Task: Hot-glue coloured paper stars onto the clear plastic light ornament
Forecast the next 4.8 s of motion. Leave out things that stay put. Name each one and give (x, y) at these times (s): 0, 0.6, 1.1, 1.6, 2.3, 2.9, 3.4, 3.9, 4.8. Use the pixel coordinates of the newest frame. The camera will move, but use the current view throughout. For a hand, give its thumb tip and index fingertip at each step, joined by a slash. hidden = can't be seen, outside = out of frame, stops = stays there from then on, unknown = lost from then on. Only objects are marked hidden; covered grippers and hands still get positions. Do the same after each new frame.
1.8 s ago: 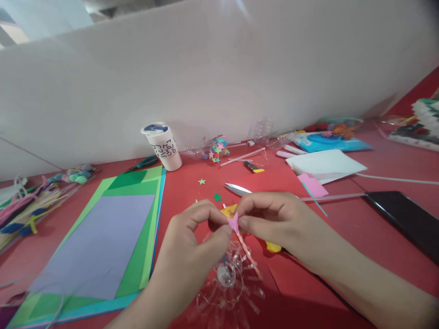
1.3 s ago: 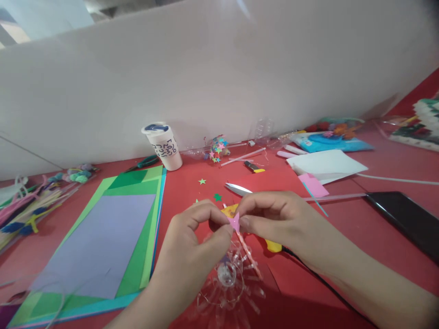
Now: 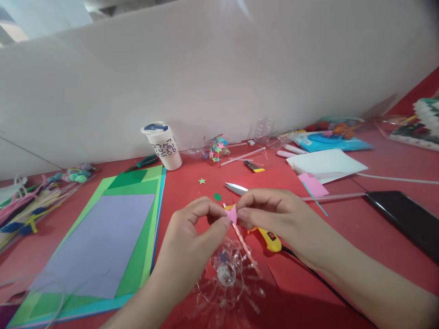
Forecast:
pink paper star: (233, 215) (234, 219) (237, 219) (234, 222) (232, 214) (187, 197) (160, 187) stops
yellow hot glue gun: (261, 229) (261, 229) (261, 229) (261, 229) (261, 229) (261, 229) (261, 229) (261, 229) (249, 200)
left hand: (224, 218)/(226, 230) (227, 218)/(229, 232) (228, 220)/(232, 223) (231, 214)/(233, 227) (234, 212)/(230, 218) (189, 197)/(189, 202) (204, 210)/(205, 212) (202, 209)/(203, 208) (205, 213)/(207, 214)
right hand: (238, 211)/(241, 222) (239, 220)/(244, 228) (243, 218)/(247, 227) (243, 220)/(246, 229) (240, 211)/(244, 223) (238, 204)/(246, 221) (244, 214)/(252, 222) (243, 214)/(251, 221) (254, 207)/(263, 211)

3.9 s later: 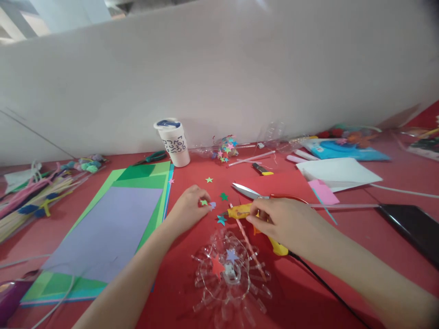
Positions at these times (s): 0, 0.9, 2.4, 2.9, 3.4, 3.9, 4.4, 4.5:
turquoise paper star: (222, 219) (222, 219) (217, 211) (218, 195) stops
yellow hot glue gun: (255, 216) (261, 201) (270, 185) (272, 193) (275, 203) stops
left hand: (209, 206)/(210, 206) (212, 211)/(214, 212) (217, 206)/(214, 202) (214, 197)/(209, 188) stops
right hand: (251, 215)/(258, 222) (262, 209)/(271, 214) (265, 197)/(264, 197) unknown

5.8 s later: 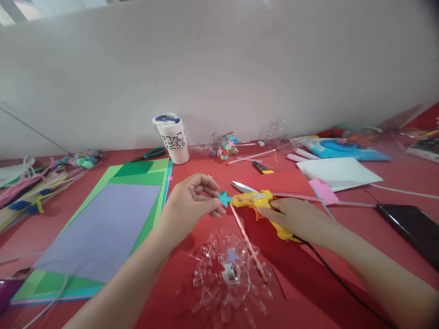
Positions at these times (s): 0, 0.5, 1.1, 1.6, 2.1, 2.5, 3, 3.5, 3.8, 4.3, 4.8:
turquoise paper star: (224, 198) (245, 222) (241, 231) (235, 231) (238, 231) (238, 233) (237, 231) (238, 233) (239, 235) (242, 231) (240, 235)
left hand: (222, 201)/(216, 192) (244, 220)/(237, 206) (224, 240)/(224, 251) (228, 240)/(227, 246) (231, 239)/(231, 244) (233, 239)/(233, 246) (235, 238)/(239, 244) stops
right hand: (258, 209)/(280, 221) (263, 227)/(255, 230) (246, 222)/(255, 231) (238, 228)/(245, 234) (241, 232)/(244, 233) (239, 234)/(243, 237) (244, 241)/(241, 232) (246, 233)/(246, 239) (247, 235)/(245, 240) (252, 229)/(251, 238) (247, 237)/(246, 245)

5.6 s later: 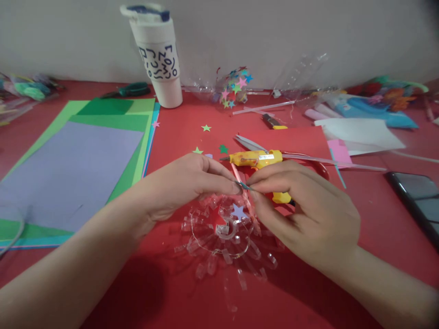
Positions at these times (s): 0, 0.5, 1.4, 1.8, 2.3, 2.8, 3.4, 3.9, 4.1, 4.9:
turquoise paper star: (244, 186) (241, 187) (239, 186) (238, 190) (236, 189) (238, 199) (236, 199) (235, 195) (239, 199) (243, 206)
clear plastic light ornament: (224, 228) (223, 229) (223, 226) (225, 227) (227, 227) (229, 231) (231, 230) (236, 230) stops
left hand: (239, 191)/(242, 195) (237, 193)/(239, 200) (242, 179)/(219, 192) (240, 182)/(218, 192) (232, 183)/(214, 189) (236, 194)/(227, 201) (235, 194)/(224, 202) (220, 190)/(227, 200) (222, 192)/(229, 204) (221, 195)/(233, 205)
right hand: (259, 188)/(257, 200) (255, 190)/(248, 201) (257, 189)/(243, 193) (260, 190)/(242, 195) (261, 188)/(244, 196) (254, 187)/(244, 193) (258, 185)/(248, 191) (246, 191)/(240, 195) (244, 197)/(248, 202) (252, 206)/(256, 209)

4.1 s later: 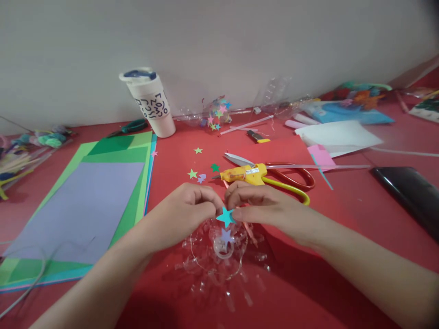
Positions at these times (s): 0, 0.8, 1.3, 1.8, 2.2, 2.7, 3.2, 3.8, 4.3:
turquoise paper star: (226, 217) (231, 223) (227, 223) (227, 223) (233, 254) (226, 249) (215, 257) (211, 260) (212, 256)
clear plastic light ornament: (222, 247) (223, 248) (223, 251) (224, 251) (214, 256) (205, 248) (204, 243) (203, 244) (202, 239)
left hand: (212, 212)/(219, 222) (211, 214)/(223, 222) (218, 194)/(192, 213) (188, 205)/(187, 227) (183, 201)/(197, 209) (200, 216)/(201, 207) (207, 208)/(213, 206) (212, 207)/(218, 207) (214, 206)/(218, 206)
right hand: (230, 215)/(233, 219) (238, 222)/(240, 225) (245, 197)/(234, 202) (248, 223)/(224, 206) (242, 255)/(220, 219) (241, 259)/(220, 222) (245, 225)/(238, 235) (231, 234)/(230, 243) (236, 229)/(231, 240)

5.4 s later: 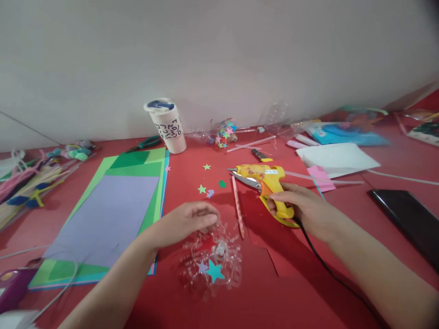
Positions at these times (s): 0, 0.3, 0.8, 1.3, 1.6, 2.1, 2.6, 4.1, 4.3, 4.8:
turquoise paper star: (214, 271) (245, 258) stops
yellow hot glue gun: (270, 179) (273, 180) (270, 183) (270, 183) (269, 183) (269, 183) (269, 183) (269, 184) (269, 184) (235, 183)
clear plastic light ornament: (215, 253) (226, 250) stops
left hand: (218, 217)/(220, 222) (206, 198)/(207, 200) (207, 195)/(208, 198) (209, 194)/(207, 197) (213, 195)/(211, 187) (206, 187)/(205, 188) (208, 188)/(208, 193) (209, 195)/(210, 201) (210, 194)/(210, 200) (209, 198)/(210, 198)
right hand: (269, 195)/(267, 197) (269, 198)/(266, 196) (267, 201)/(263, 199) (268, 202)/(265, 200) (268, 202)/(264, 199) (267, 203)/(265, 200) (266, 202)/(264, 199) (264, 203)/(263, 202) (265, 204)/(263, 201) (226, 193)/(224, 192)

